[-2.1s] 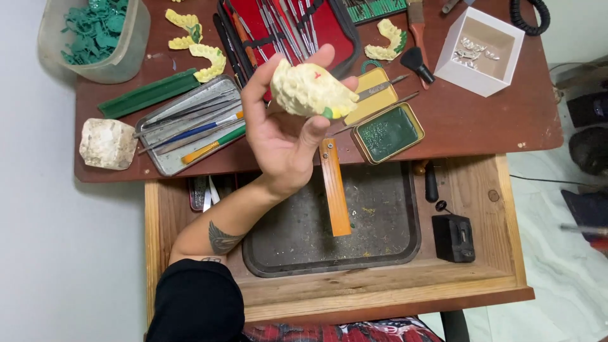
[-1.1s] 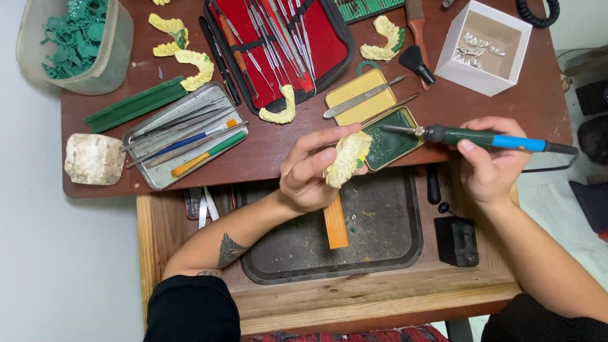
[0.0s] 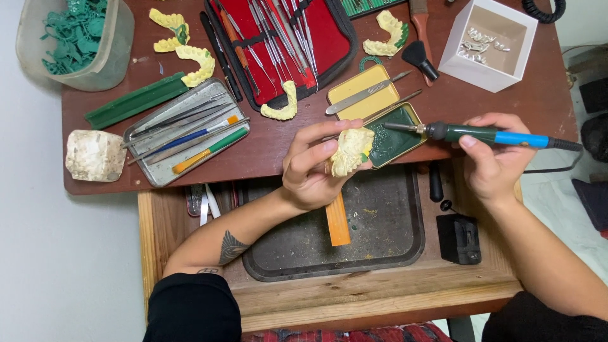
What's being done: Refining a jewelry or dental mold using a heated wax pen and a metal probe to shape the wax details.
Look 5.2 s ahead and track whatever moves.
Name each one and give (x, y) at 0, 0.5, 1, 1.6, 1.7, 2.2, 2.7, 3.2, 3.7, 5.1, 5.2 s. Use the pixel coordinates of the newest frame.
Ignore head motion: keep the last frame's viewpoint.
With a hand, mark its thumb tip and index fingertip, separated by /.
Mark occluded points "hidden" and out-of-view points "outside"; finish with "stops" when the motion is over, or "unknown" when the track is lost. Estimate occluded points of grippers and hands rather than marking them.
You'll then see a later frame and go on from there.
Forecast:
yellow dental cast with green wax tooth: (351, 151) (351, 156) (348, 158) (337, 143) (332, 142) (346, 148) stops
green and blue heated wax pen: (475, 135) (474, 134) (473, 174) (473, 163) (476, 149) (470, 147) (471, 155) stops
left hand: (367, 167)/(333, 149) (362, 172)/(331, 155) (366, 179)/(328, 153) (356, 170)/(306, 128) (353, 166)/(307, 131) (363, 169)/(326, 138) stops
right hand: (465, 135)/(477, 124) (466, 135)/(480, 124) (479, 191)/(483, 164) (481, 179)/(492, 153) (482, 165)/(491, 137) (476, 160)/(485, 135) (480, 170)/(488, 145) stops

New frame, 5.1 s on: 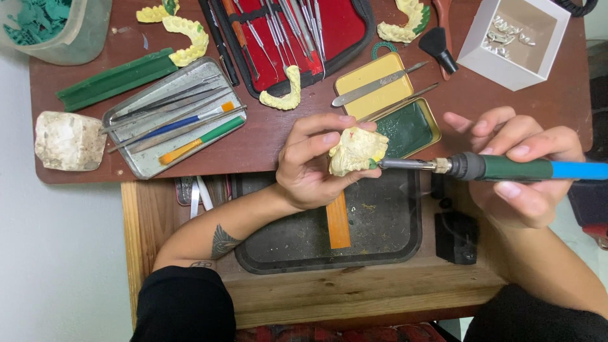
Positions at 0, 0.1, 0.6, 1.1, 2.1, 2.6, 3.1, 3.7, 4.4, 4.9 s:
yellow dental cast with green wax tooth: (358, 151) (358, 151) (358, 151) (358, 152) (357, 152) (357, 152) (357, 150) (361, 122) stops
green and blue heated wax pen: (494, 167) (494, 169) (493, 169) (494, 168) (493, 167) (493, 166) (517, 138) (493, 136) stops
left hand: (374, 176)/(334, 143) (374, 176)/(334, 143) (375, 177)/(334, 141) (375, 176)/(334, 142) (374, 177)/(333, 142) (373, 178)/(331, 143) (367, 174)/(335, 138) (368, 148)/(341, 102) stops
right hand: (502, 181)/(517, 159) (501, 182)/(516, 160) (502, 183)/(518, 161) (504, 184)/(518, 159) (500, 182)/(515, 160) (500, 182)/(517, 159) (530, 155)/(546, 126) (487, 139)/(501, 122) stops

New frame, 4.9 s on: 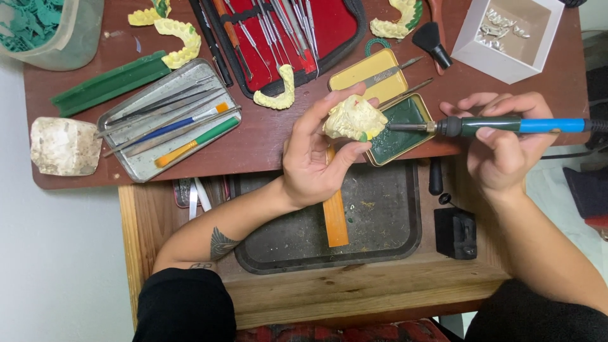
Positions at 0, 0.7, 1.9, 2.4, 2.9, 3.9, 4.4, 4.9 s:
yellow dental cast with green wax tooth: (354, 119) (359, 129) (360, 140) (360, 140) (360, 141) (360, 142) (360, 144) (360, 154)
green and blue heated wax pen: (488, 126) (519, 139) (488, 171) (488, 171) (488, 170) (487, 170) (487, 170) (492, 173)
left hand: (364, 148)/(334, 101) (366, 159)/(338, 113) (369, 170)/(337, 123) (370, 168)/(336, 123) (370, 171)/(336, 124) (369, 171)/(336, 124) (370, 174)/(337, 125) (362, 169)/(338, 155)
right hand: (483, 129)/(495, 115) (524, 159)/(542, 130) (492, 187)/(513, 163) (492, 186)/(511, 162) (494, 186)/(513, 162) (496, 188)/(512, 163) (494, 186)/(512, 163) (498, 189)/(517, 165)

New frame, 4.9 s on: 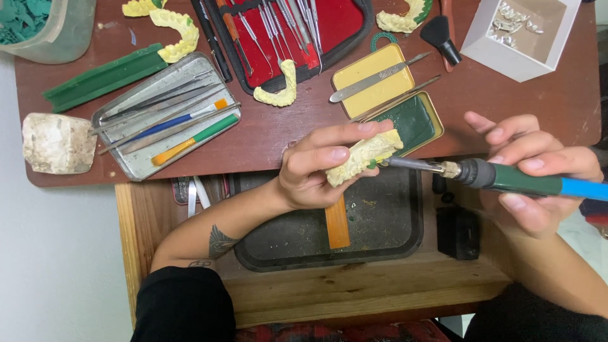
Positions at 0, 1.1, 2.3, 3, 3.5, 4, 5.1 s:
yellow dental cast with green wax tooth: (365, 157) (357, 146) (359, 163) (359, 163) (359, 163) (359, 164) (357, 155)
green and blue heated wax pen: (502, 177) (496, 127) (500, 180) (492, 180) (492, 179) (495, 180) (505, 132)
left hand: (367, 171)/(342, 158) (368, 163)/(325, 136) (370, 175)/(335, 165) (366, 178)/(336, 163) (367, 178)/(334, 165) (367, 178)/(335, 165) (374, 182)/(334, 139)
right hand: (507, 193)/(530, 170) (490, 130)/(506, 114) (504, 198)/(526, 173) (497, 195)/(516, 172) (496, 194)/(517, 173) (499, 195)/(518, 173) (515, 141)/(526, 119)

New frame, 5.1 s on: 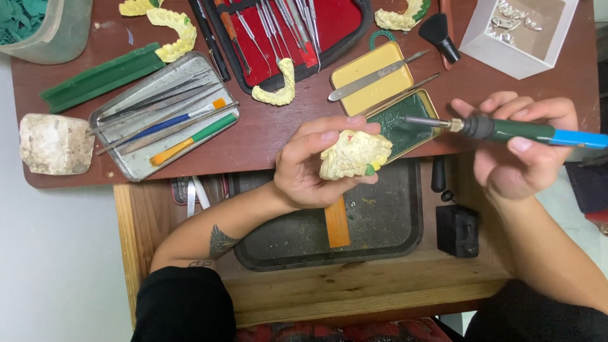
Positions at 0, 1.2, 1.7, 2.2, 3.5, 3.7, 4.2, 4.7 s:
yellow dental cast with green wax tooth: (355, 155) (366, 113) (365, 121) (361, 138) stops
green and blue heated wax pen: (503, 130) (498, 125) (510, 129) (499, 171) (492, 168) stops
left hand: (372, 182)/(332, 139) (374, 139)/(357, 92) (375, 141)/(358, 99) (376, 157)/(345, 125) (377, 159)/(348, 123) (378, 159)/(348, 124) (376, 159)/(348, 123) (378, 154)/(348, 123)
right hand: (514, 140)/(525, 117) (492, 130)/(506, 113) (520, 135)/(538, 115) (510, 190)/(525, 164) (500, 185)/(518, 162) stops

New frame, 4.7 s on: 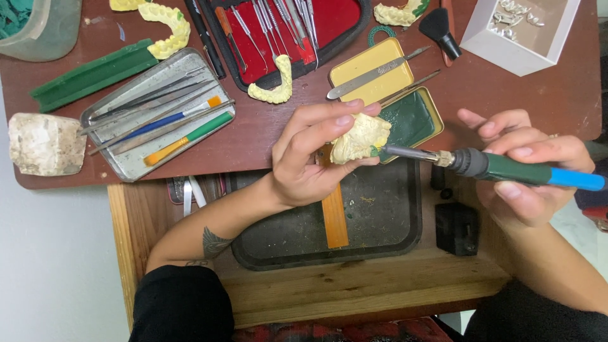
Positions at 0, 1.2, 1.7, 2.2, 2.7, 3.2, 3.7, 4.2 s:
yellow dental cast with green wax tooth: (360, 138) (368, 117) (367, 117) (364, 132) (362, 139) stops
green and blue heated wax pen: (494, 166) (497, 128) (498, 128) (532, 152) (496, 168) stops
left hand: (377, 155)/(346, 124) (373, 133)/(372, 93) (374, 133)/(372, 96) (375, 156)/(345, 127) (374, 164)/(335, 134) stops
right hand: (502, 184)/(520, 160) (491, 130)/(505, 116) (493, 130)/(505, 117) (538, 170)/(555, 141) (502, 185)/(518, 161) stops

